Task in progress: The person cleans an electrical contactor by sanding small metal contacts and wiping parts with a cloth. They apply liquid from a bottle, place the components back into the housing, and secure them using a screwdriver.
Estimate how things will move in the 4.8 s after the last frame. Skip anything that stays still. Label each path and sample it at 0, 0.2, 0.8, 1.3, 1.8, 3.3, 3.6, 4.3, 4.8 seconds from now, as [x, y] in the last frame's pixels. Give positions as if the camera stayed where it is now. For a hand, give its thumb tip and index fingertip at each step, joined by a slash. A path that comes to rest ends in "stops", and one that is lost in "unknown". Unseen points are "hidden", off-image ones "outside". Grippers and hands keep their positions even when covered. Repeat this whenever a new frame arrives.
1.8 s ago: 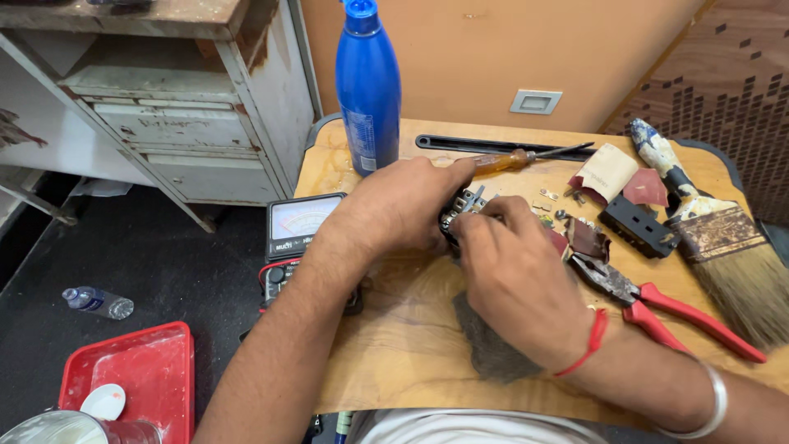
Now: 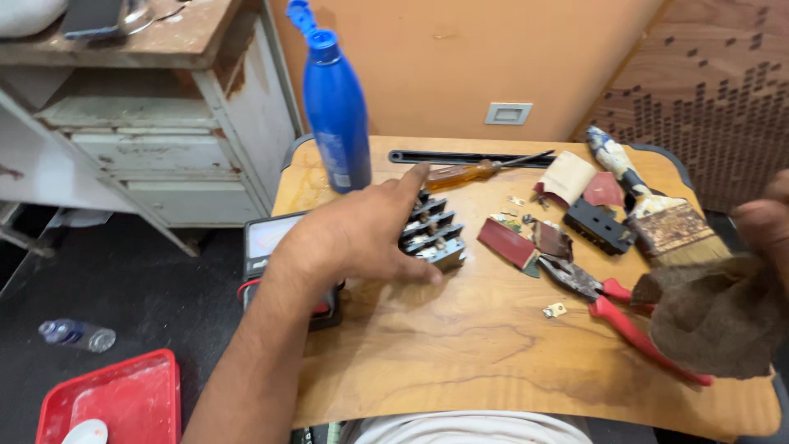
black and grey electrical contactor: [428, 234] [438, 235] [445, 240] [446, 227] [443, 223] [449, 155] [442, 175] [446, 193] [453, 188]
grey-brown cloth: hidden [745, 386] [689, 376] [671, 337] stops
folded dark red sandpaper: [505, 242] [505, 242] [505, 242] [498, 235] [494, 199] [458, 202] stops
worn brown sandpaper piece: [552, 241] [552, 241] [552, 241] [552, 241] [552, 241] [531, 223] [576, 219] [574, 253] [574, 253]
cream-backed sandpaper sheet: [565, 178] [565, 178] [565, 178] [565, 178] [565, 178] [565, 178] [565, 178] [549, 170] [581, 147]
left hand: [424, 274]/[419, 173] [422, 277]/[411, 202] [409, 282]/[462, 185] [435, 274]/[427, 176] [428, 268]/[430, 181] [431, 251]/[431, 169] [430, 254]/[429, 174] [427, 261]/[426, 180] [459, 260]/[459, 168]

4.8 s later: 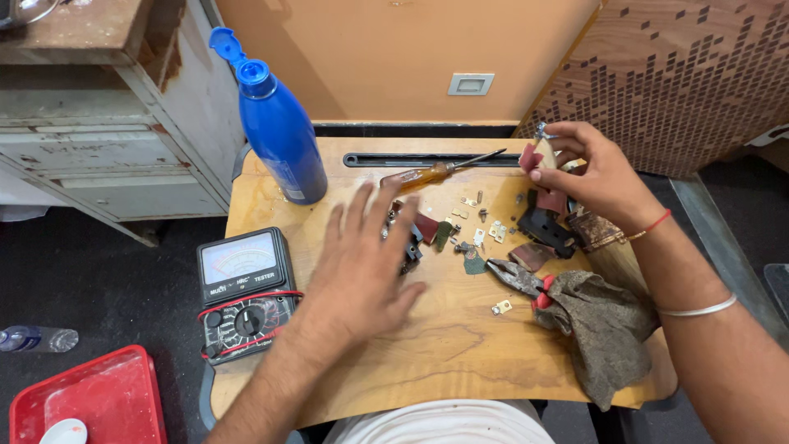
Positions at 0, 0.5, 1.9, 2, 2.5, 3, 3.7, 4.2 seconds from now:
folded dark red sandpaper: [425, 227] [425, 227] hidden hidden [486, 223] [461, 279] [491, 295] [500, 299]
cream-backed sandpaper sheet: [540, 158] [624, 165] [578, 208] stops
small metal contact: [478, 237] [478, 237] [478, 237] [478, 237] [492, 236] [511, 235] [481, 271] [474, 267]
left hand: [420, 281]/[416, 198] [486, 240]/[491, 229] [437, 240]/[437, 216] [439, 229]/[441, 209] [479, 211]/[483, 201] [466, 266]/[452, 243] [472, 271]/[477, 273] [465, 276]/[471, 267]
right hand: [537, 179]/[546, 132] [665, 163]/[586, 141] [513, 207]/[506, 204] [518, 220]/[511, 217] [492, 245]/[488, 230] [535, 247]/[532, 234] [491, 293]/[491, 269] [515, 284]/[509, 263]

